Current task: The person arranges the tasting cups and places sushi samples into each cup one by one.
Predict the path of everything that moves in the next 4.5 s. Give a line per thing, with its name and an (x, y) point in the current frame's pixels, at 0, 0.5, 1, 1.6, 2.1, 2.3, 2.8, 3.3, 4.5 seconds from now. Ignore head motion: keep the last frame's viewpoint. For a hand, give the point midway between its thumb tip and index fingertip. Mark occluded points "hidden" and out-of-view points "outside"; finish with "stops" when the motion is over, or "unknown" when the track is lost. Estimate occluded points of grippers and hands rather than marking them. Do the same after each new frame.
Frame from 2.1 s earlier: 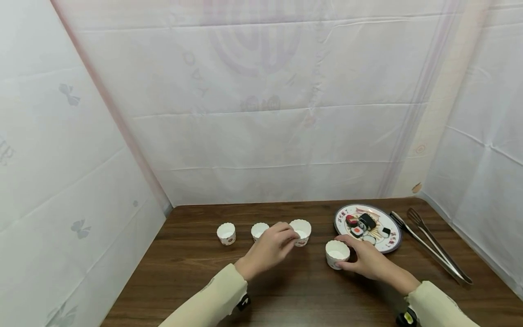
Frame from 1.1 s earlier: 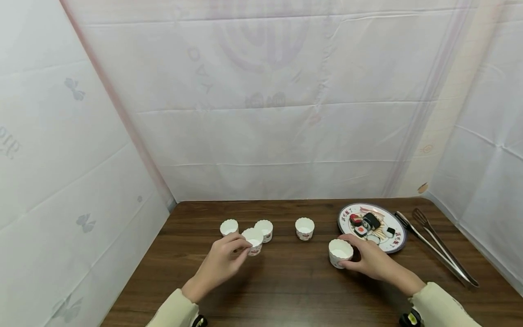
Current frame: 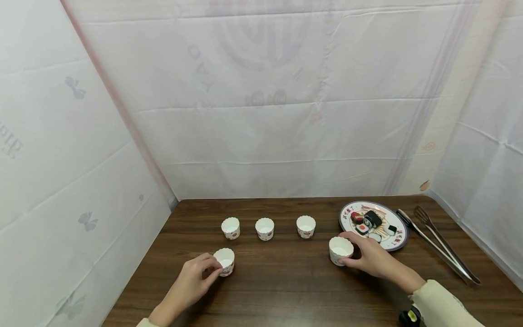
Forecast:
left hand: (216, 273) (213, 276) (212, 276) (217, 264) (229, 251) (238, 247) (269, 242) (293, 242) (328, 253)

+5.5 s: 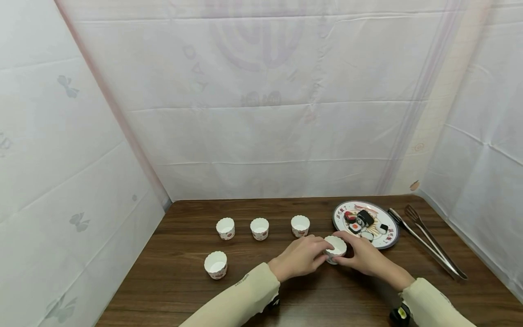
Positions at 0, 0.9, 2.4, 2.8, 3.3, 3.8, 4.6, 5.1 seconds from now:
white paper cup with floral print: hidden (337, 247) (335, 238) (328, 234) (320, 232) (306, 234) (271, 242) (261, 254)
left hand: (324, 254) (325, 255) (325, 245) (319, 241) (310, 240) (295, 240) (260, 251) (249, 263)

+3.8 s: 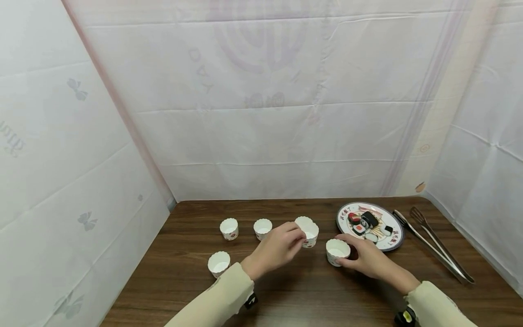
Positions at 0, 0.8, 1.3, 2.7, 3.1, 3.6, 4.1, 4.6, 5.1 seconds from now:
white paper cup with floral print: (309, 235) (274, 243) (263, 254) (263, 264) stops
left hand: (298, 241) (263, 251) (252, 263) (250, 275) (252, 272) (269, 259) (295, 249) (308, 251) (318, 253)

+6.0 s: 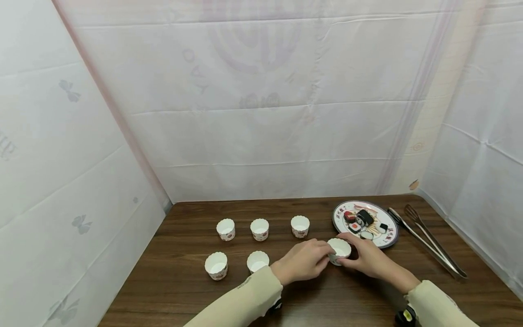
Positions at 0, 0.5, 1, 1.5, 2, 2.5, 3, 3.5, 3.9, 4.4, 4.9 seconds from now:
white paper cup with floral print: hidden hidden (341, 250) (341, 248) (333, 235) (316, 248) (308, 263) stops
stack of white paper cups: (339, 252) (340, 252) (341, 253) (341, 253) (339, 254) (339, 252) (338, 251) (336, 250) (331, 245) stops
left hand: (326, 257) (328, 256) (328, 256) (328, 254) (323, 243) (304, 255) (296, 272) (296, 275) (296, 275) (297, 274) (286, 250)
right hand: (330, 249) (330, 250) (331, 249) (333, 245) (334, 246) (331, 249) (330, 249) (328, 247) (324, 243) stops

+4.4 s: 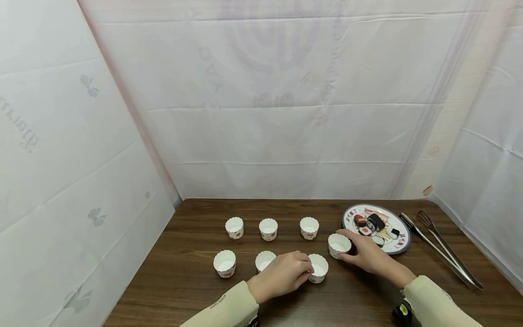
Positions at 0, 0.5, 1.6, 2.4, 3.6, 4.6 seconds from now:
left hand: (306, 276) (295, 252) (223, 215) (216, 219) (222, 255) (222, 263)
right hand: (331, 244) (331, 243) (333, 243) (334, 243) (383, 226) (416, 239)

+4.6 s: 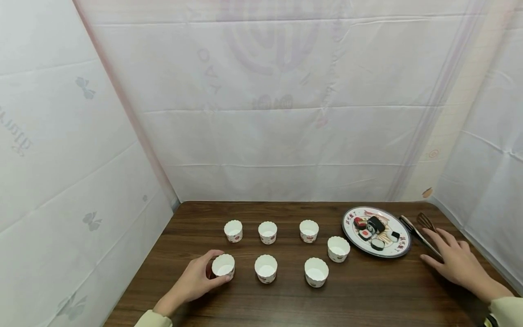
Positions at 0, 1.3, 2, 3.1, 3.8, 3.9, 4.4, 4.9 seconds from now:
right hand: (416, 242) (429, 244) (439, 236) (437, 253) (436, 251) (436, 251) (436, 244) (424, 235)

